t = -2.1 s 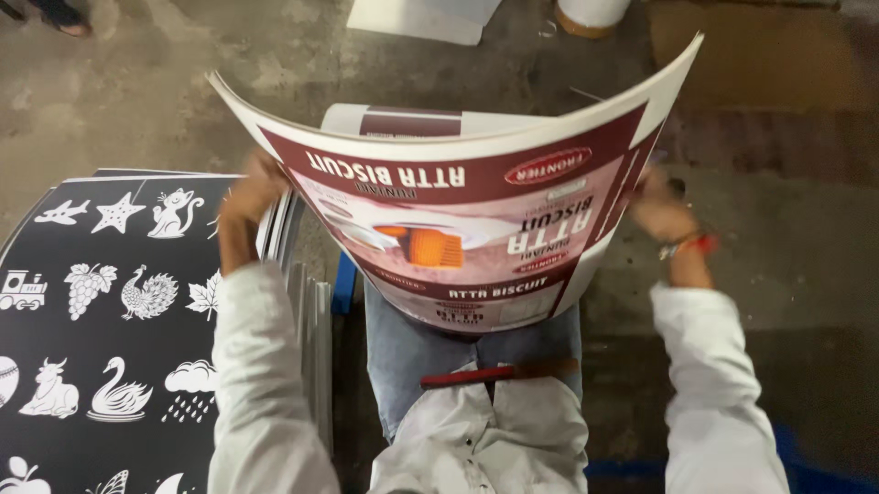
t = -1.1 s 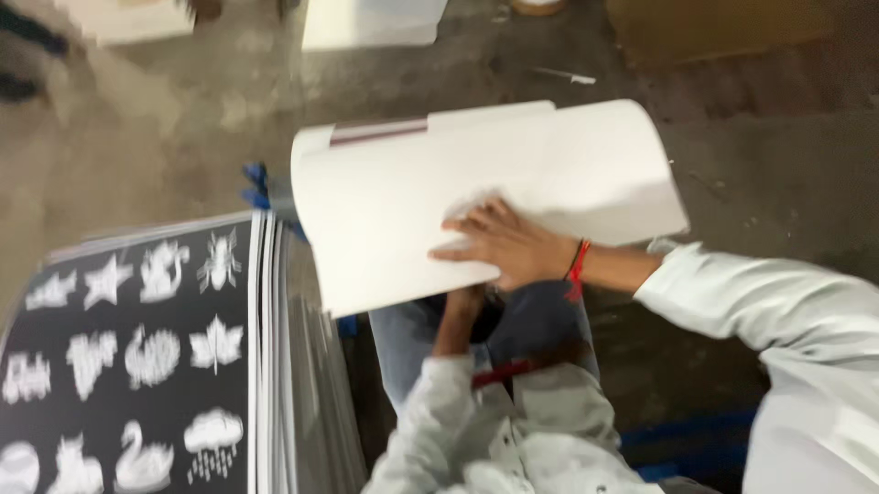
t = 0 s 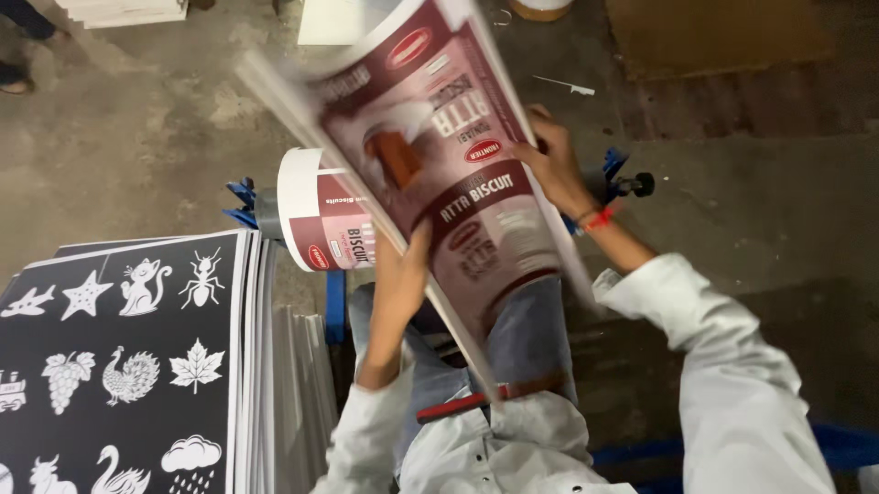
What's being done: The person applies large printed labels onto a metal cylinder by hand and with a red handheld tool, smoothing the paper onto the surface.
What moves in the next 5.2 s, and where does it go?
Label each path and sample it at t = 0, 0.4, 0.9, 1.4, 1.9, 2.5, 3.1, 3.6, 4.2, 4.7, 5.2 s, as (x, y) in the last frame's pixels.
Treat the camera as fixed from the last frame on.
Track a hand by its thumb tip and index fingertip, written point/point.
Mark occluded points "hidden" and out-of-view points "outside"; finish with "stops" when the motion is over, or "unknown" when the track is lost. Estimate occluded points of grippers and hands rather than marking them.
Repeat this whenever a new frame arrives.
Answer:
stack of printed biscuit sheets: (439, 178) (504, 210) (440, 212) (443, 215) (345, 286) outside outside outside hidden hidden hidden
red knife with wooden handle: (488, 398) (488, 398) (488, 398) (488, 398) (488, 398) (488, 398) (488, 398) (488, 398) (425, 474) (554, 366) (526, 262)
roll of printed sheets on metal cylinder: (336, 210) (336, 210) (336, 210) (336, 210) (336, 210) (336, 210) (336, 210) (336, 210) (229, 418) (344, 264) (340, 267)
left hand: (420, 234)/(407, 209) (402, 152)/(355, 143) (277, 275)/(273, 252) (348, 326)/(339, 310) (286, 447)/(273, 430) outside outside outside (245, 338)/(224, 317) (358, 204)/(337, 183) (377, 237)/(357, 199)
right hand: (509, 146)/(501, 122) (590, 261)/(585, 249) (616, 257)/(613, 246) (557, 300)/(564, 294) (509, 323)/(516, 304) outside outside outside outside/(433, 482) (534, 399)/(519, 403) (508, 274)/(502, 275)

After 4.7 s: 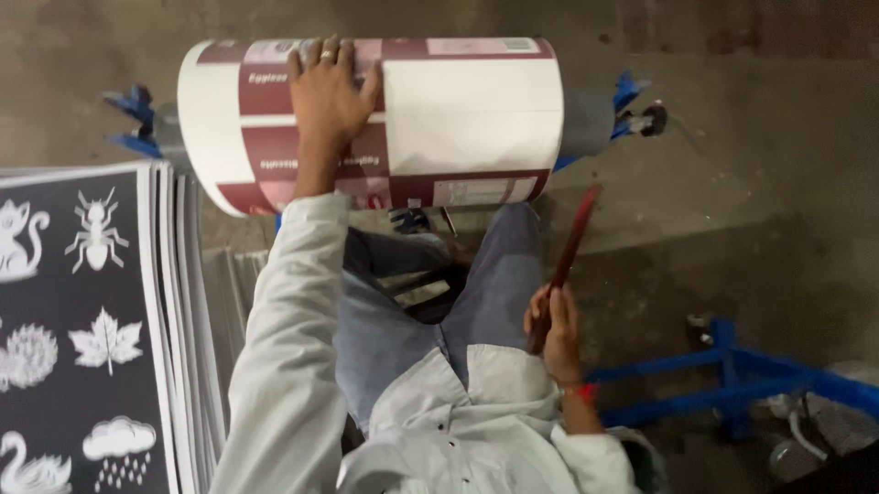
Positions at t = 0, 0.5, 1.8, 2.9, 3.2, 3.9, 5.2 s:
red knife with wooden handle: (564, 268) (542, 162) (491, 202) (391, 201) (273, 203) (500, 200) (366, 204)
roll of printed sheets on metal cylinder: (374, 126) (376, 120) (372, 133) (379, 109) (382, 101) (369, 107) (366, 133)
left hand: (374, 69)/(346, 43) (400, 108)/(376, 60) (341, 64)/(351, 41) (376, 121)/(371, 66) (400, 146)/(381, 72) (338, 63)/(344, 28) (367, 161)/(363, 100)
right hand: (555, 292)/(538, 296) (538, 164)/(531, 164) (498, 205)/(497, 204) (398, 176)/(409, 159) (292, 226)/(286, 203) (505, 193)/(502, 193) (341, 195)/(340, 184)

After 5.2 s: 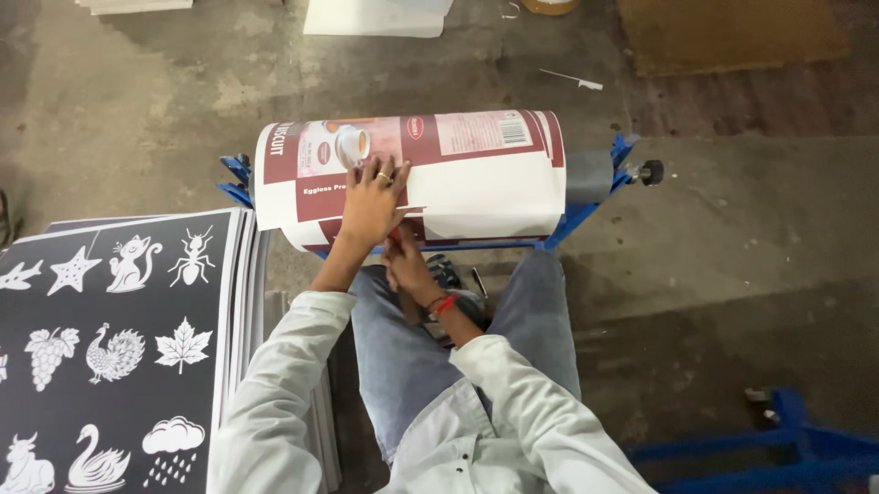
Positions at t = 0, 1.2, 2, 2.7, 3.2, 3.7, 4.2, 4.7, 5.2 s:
red knife with wooden handle: (402, 261) (525, 250) (531, 212) (356, 305) (457, 243) (512, 246) (535, 212) (453, 241) (440, 268)
roll of printed sheets on metal cylinder: (409, 178) (404, 187) (391, 180) (394, 166) (388, 174) (386, 173) (380, 164) (389, 161) (405, 169)
left hand: (408, 210)/(407, 160) (380, 144)/(392, 120) (380, 158)/(380, 125) (380, 208)/(387, 159) (368, 182)/(372, 139) (363, 144)/(366, 118) (344, 155)/(354, 126) (366, 173)/(371, 135) (387, 216)/(371, 161)
right hand: (384, 241)/(383, 233) (520, 247)/(516, 247) (527, 207)/(524, 208) (341, 270)/(339, 252) (454, 234)/(448, 236) (506, 246)/(505, 249) (529, 207)/(529, 208) (452, 221)/(458, 212) (421, 233)/(418, 237)

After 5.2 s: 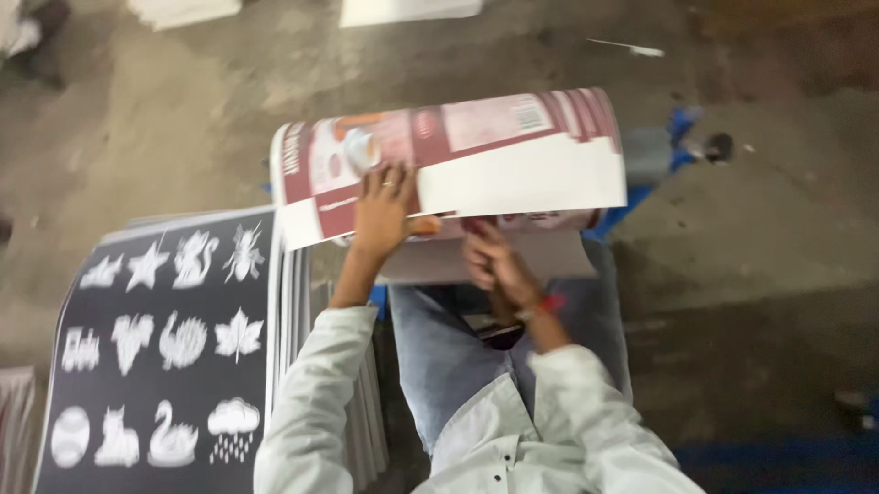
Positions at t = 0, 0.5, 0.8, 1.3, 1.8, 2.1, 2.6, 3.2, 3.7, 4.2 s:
red knife with wooden handle: (490, 272) (537, 246) (567, 234) (585, 213) (441, 250) (391, 271) (353, 248) (501, 213) hidden hidden
roll of printed sheets on metal cylinder: (446, 167) (469, 181) (434, 174) (421, 158) (425, 156) (435, 160) (466, 174) stops
left hand: (431, 219)/(410, 163) (420, 131)/(416, 116) (404, 151)/(402, 114) (388, 150)/(386, 115) (413, 178)/(406, 133) (413, 189)/(411, 143) (435, 174)/(426, 142) (440, 175)/(434, 142) stops
right hand: (468, 236)/(465, 240) (533, 247)/(527, 245) (565, 242)/(559, 239) (579, 211)/(569, 212) (435, 232)/(435, 219) (390, 272)/(380, 251) (381, 278)/(374, 259) (521, 238)/(520, 218) (602, 210)/(605, 196) unknown

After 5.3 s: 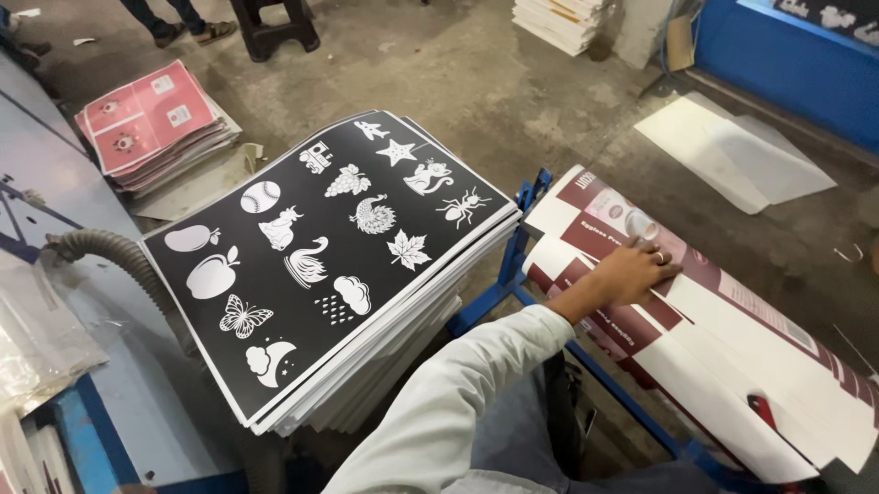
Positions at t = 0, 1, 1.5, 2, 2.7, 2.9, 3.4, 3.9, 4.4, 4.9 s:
red knife with wooden handle: (762, 412) (721, 446) (735, 399) (660, 452) (804, 430) (741, 424) (681, 441) (781, 424) (657, 362) (675, 355)
roll of printed sheets on metal cylinder: (694, 322) (670, 281) (669, 278) (669, 279) (657, 278) (635, 267) (662, 260) (656, 266) (672, 267) (675, 273)
left hand: (652, 290)/(679, 264) (650, 261)/(683, 238) (649, 263)/(684, 241) (650, 271)/(684, 246) (650, 232)/(667, 221) (667, 212)/(672, 209) (647, 246)/(673, 218) (665, 236)/(687, 216) (645, 268)/(678, 239) (640, 254)/(675, 226)
right hand: (761, 451)/(768, 455) (732, 459)/(743, 459) (725, 413)/(759, 398) (670, 465)/(676, 449) (770, 410)/(747, 421) (748, 421)/(715, 410) (748, 441)/(715, 424) (788, 420)/(776, 410) (682, 347)/(666, 346) (687, 331)/(674, 333)

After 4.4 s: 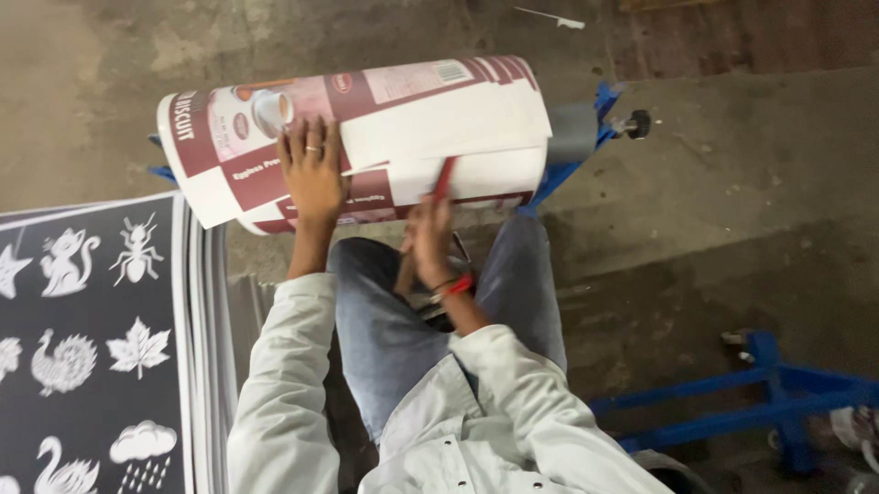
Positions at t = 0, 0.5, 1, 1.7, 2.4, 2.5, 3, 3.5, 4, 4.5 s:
red knife with wooden handle: (427, 222) (419, 217) (515, 194) (528, 169) (411, 238) (418, 229) (495, 178) (527, 167) (412, 212) (574, 147)
roll of printed sheets on metal cylinder: (357, 144) (366, 144) (359, 162) (358, 146) (361, 143) (364, 144) (356, 152) (344, 140) (359, 146) (353, 150)
left hand: (344, 164)/(331, 119) (327, 157)/(320, 108) (320, 111)/(322, 93) (343, 131)/(329, 91) (338, 185)/(319, 134) (330, 167)/(313, 121) (312, 94)/(313, 83) (306, 151)/(306, 115) (341, 146)/(330, 105) (337, 175)/(329, 130)
right hand: (428, 194)/(421, 204) (407, 191)/(402, 202) (515, 181)/(505, 188) (528, 159)/(520, 166) (398, 206)/(395, 219) (400, 198)/(398, 212) (493, 168)/(485, 180) (525, 157)/(519, 165) (410, 191)/(407, 200) (560, 146)/(573, 154)

